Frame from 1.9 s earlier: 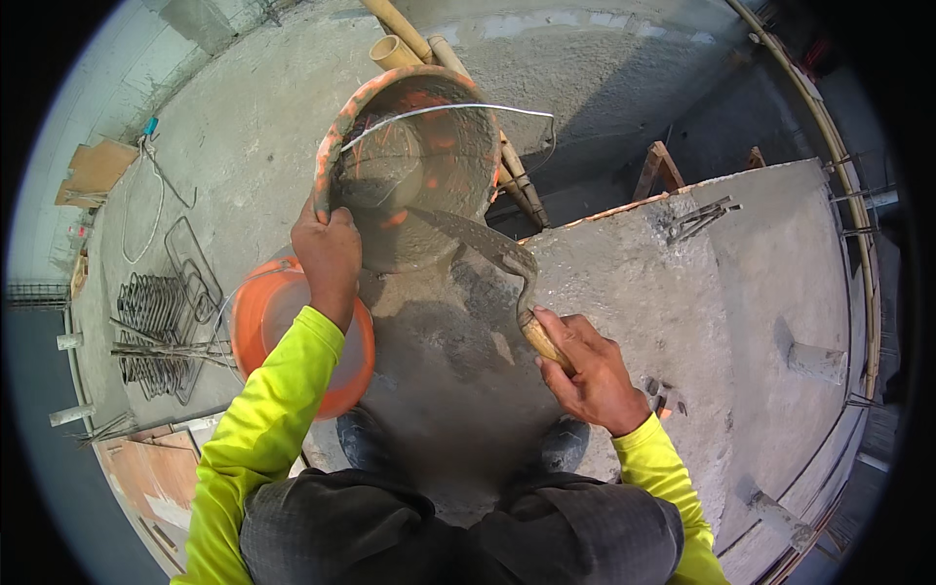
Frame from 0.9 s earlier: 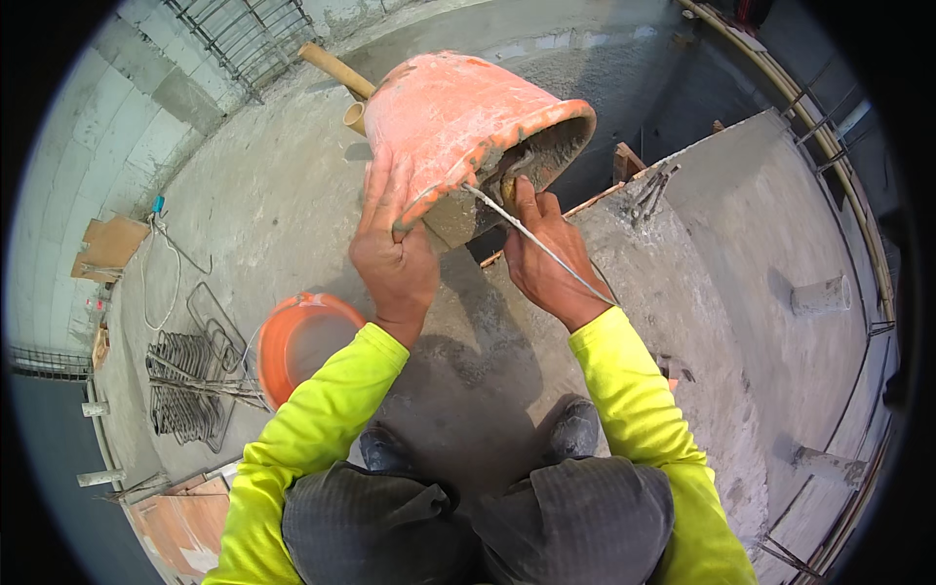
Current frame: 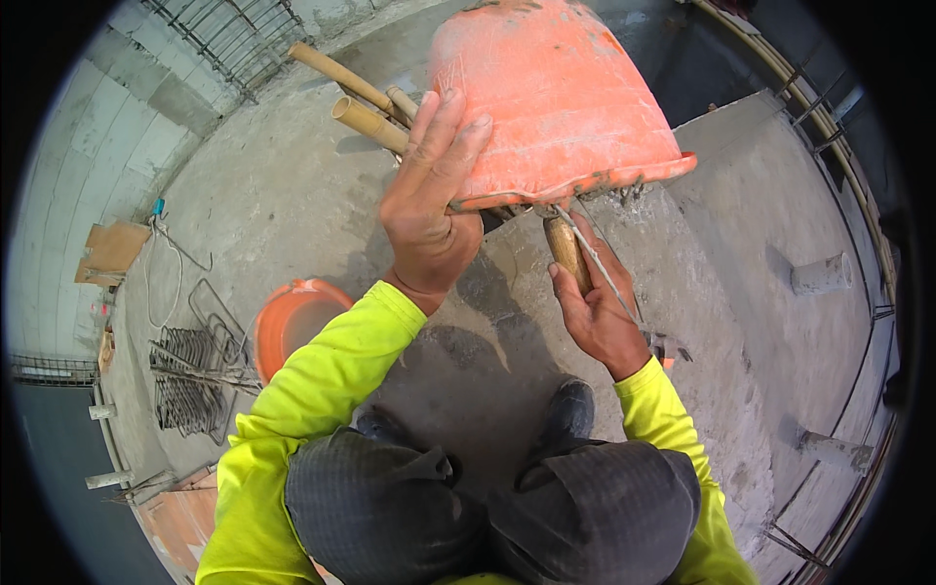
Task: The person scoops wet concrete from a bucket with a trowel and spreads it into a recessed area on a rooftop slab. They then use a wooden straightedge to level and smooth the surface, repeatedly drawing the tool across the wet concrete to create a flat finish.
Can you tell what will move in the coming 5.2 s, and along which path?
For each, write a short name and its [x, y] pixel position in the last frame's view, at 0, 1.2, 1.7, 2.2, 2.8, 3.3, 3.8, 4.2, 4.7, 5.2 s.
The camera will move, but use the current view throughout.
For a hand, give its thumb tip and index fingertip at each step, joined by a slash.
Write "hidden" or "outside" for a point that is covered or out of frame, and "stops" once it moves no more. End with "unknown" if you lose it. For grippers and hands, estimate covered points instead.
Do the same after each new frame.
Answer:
mortar-coated orange bucket: [553, 105] [582, 122] [563, 101] [572, 71] [599, 90] [601, 102] [339, 116] [237, 231] [251, 257] [255, 271]
steel trowel with wooden handle: [560, 234] [617, 131] [590, 118] [595, 133] [586, 169] [613, 204] [536, 270] [555, 250] [510, 288] [498, 304]
left hand: [500, 170]/[495, 120] [516, 117]/[517, 77] [487, 111]/[493, 58] [512, 67]/[535, 19] [529, 82]/[567, 37] [533, 97]/[573, 61] [282, 153]/[274, 128] [207, 270]/[206, 269] [230, 294]/[235, 296] [225, 310]/[232, 316]
right hand: [559, 262]/[573, 206] [616, 197]/[630, 146] [601, 197]/[588, 149] [596, 160]/[599, 148] [595, 210]/[579, 170] [610, 254]/[615, 214] [551, 305]/[555, 277] [569, 266]/[571, 260] [525, 318]/[531, 301] [518, 334]/[514, 305]

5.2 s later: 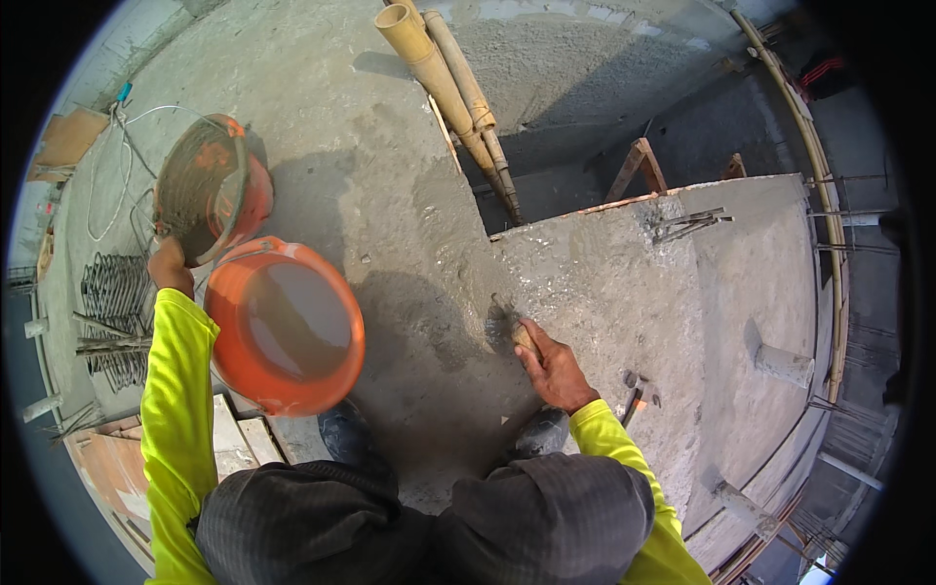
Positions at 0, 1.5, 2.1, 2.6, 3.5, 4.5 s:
steel trowel with wooden handle: [506, 312] [463, 249] [489, 239] [480, 267] [499, 323] [571, 251]
left hand: [170, 236]/[177, 242] [130, 242]/[95, 248] [143, 220]/[108, 217] [124, 256]/[89, 254] [133, 256]/[94, 244] [169, 205]/[119, 177]
right hand: [520, 351]/[523, 317] [488, 265]/[494, 245] [518, 267]/[517, 237] [518, 283]/[510, 259] [537, 351]/[529, 319] [574, 289]/[590, 263]

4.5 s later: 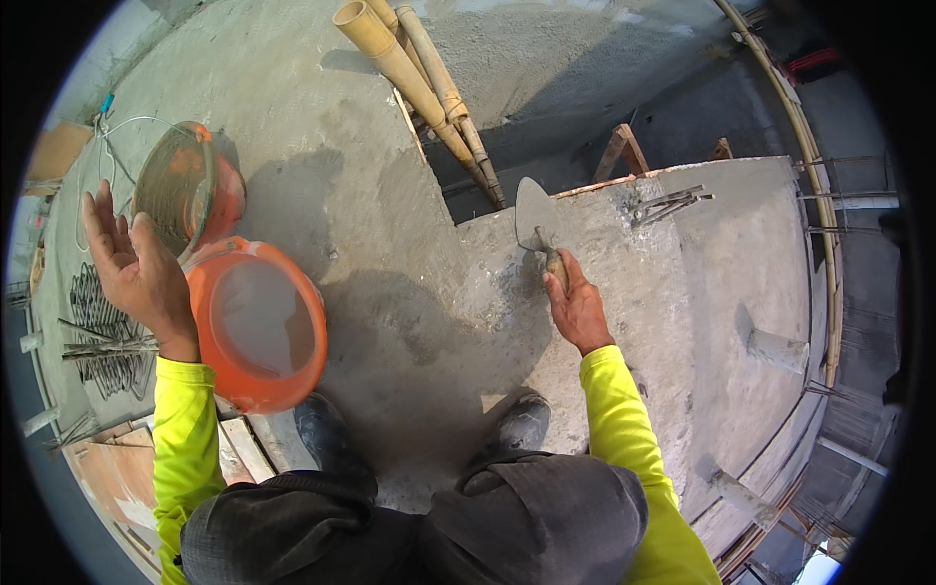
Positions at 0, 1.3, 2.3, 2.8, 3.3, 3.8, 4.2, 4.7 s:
steel trowel with wooden handle: [543, 237] [458, 340] [412, 251] [466, 220] [611, 239] [541, 300] [468, 329] [275, 351]
left hand: [135, 212]/[91, 190] [153, 213]/[108, 187] [136, 241]/[92, 220] [149, 224]/[106, 196] [155, 203]/[116, 174] [147, 211]/[107, 179] [132, 278]/[107, 251] [255, 323]/[253, 314]
right hand: [546, 276]/[563, 249] [492, 390]/[488, 351] [442, 272]/[435, 239] [482, 231]/[473, 227] [610, 276]/[624, 250] [543, 348]/[562, 311] [499, 394]/[496, 345] [313, 385]/[273, 349]

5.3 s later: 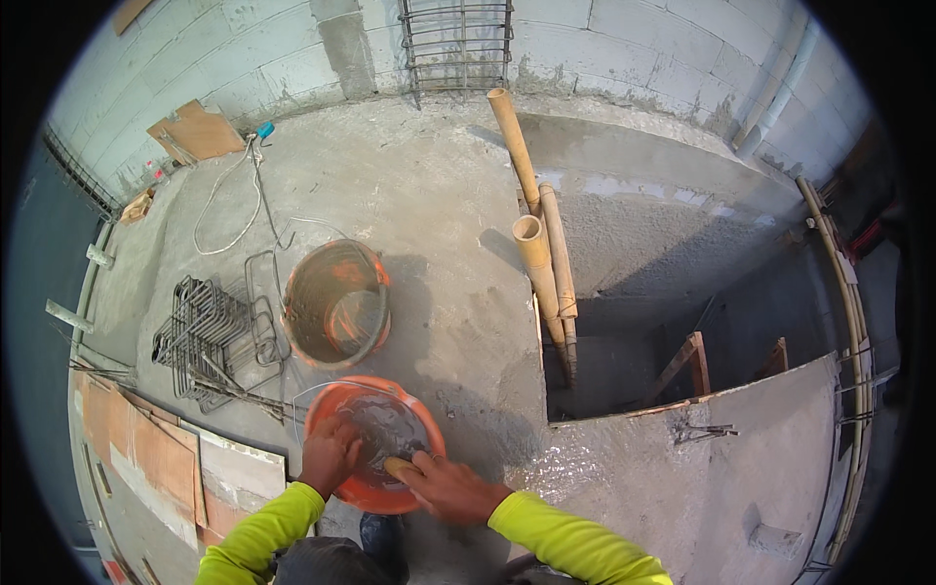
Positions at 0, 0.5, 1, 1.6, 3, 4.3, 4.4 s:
steel trowel with wooden handle: [392, 459] [425, 483] [397, 467] [372, 571] hidden hidden hidden
orange water bucket: [374, 443] [378, 445] [382, 452] [356, 570] hidden hidden hidden
left hand: [355, 443]/[355, 423] [312, 452]/[308, 457] [311, 447]/[300, 464] [269, 478]/[257, 490] unknown
right hand: [418, 491]/[398, 465] [433, 536]/[431, 510] outside unknown

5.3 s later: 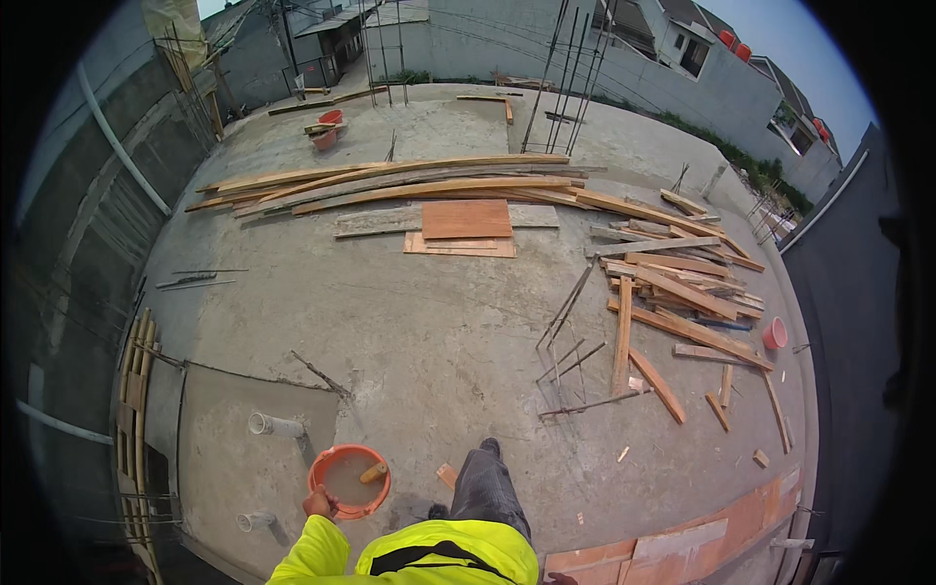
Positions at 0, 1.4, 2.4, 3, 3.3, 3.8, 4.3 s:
steel trowel with wooden handle: [371, 474] [360, 385] hidden [247, 183] [266, 145] [332, 107] [375, 111]
orange water bucket: [350, 481] [355, 409] [274, 300] [236, 199] [256, 158] [323, 117] [371, 118]
left hand: [319, 487]/[324, 495] [334, 422]/[341, 422] [261, 291]/[267, 289] [222, 184]/[225, 186] [245, 140]/[247, 142] [315, 106]/[315, 106] [369, 107]/[368, 110]
right hand: [536, 574]/[544, 565] [476, 259]/[480, 260] [392, 154]/[398, 155] [346, 140]/[353, 142] [359, 127]/[364, 129] [377, 101]/[379, 103] [375, 112]/[378, 117]

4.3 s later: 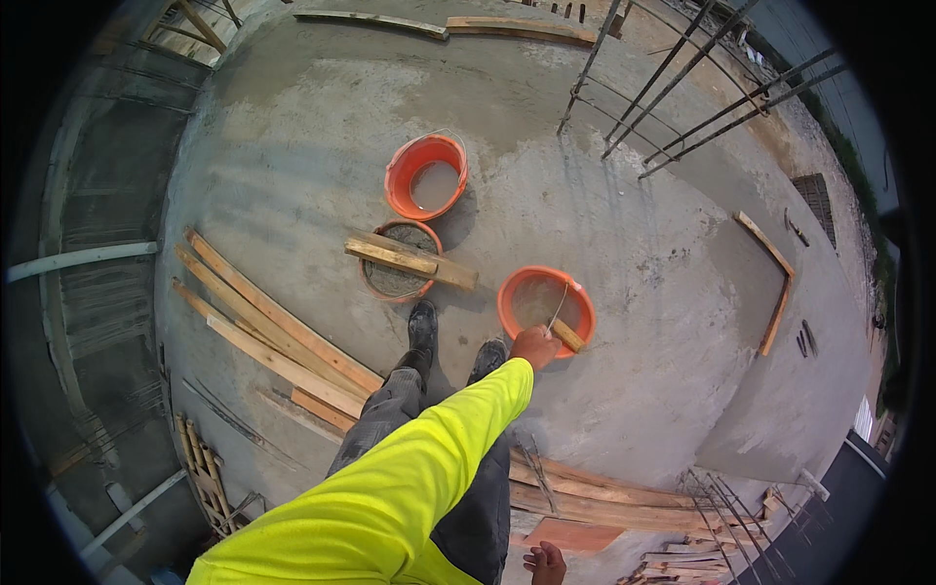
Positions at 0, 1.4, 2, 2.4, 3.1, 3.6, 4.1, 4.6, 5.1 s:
wooden float with handle: [411, 259] [350, 263] [347, 305] [444, 316] [459, 321] [466, 293] [450, 293] [364, 206] [301, 142]
left hand: [554, 341]/[544, 344] [336, 293]/[330, 283] [339, 313]/[356, 306] [435, 313]/[450, 316] [450, 309]/[458, 317] [469, 305]/[468, 305] [462, 309]/[464, 327] [186, 406]/[187, 409] [184, 334]/[185, 339]
right hand: [533, 547]/[535, 542] [528, 440]/[531, 432] [502, 353]/[497, 354] [569, 287]/[566, 286] [494, 308]/[493, 307] [516, 311]/[505, 309] [458, 332]/[472, 305] [420, 370]/[447, 365] [299, 150]/[324, 146]

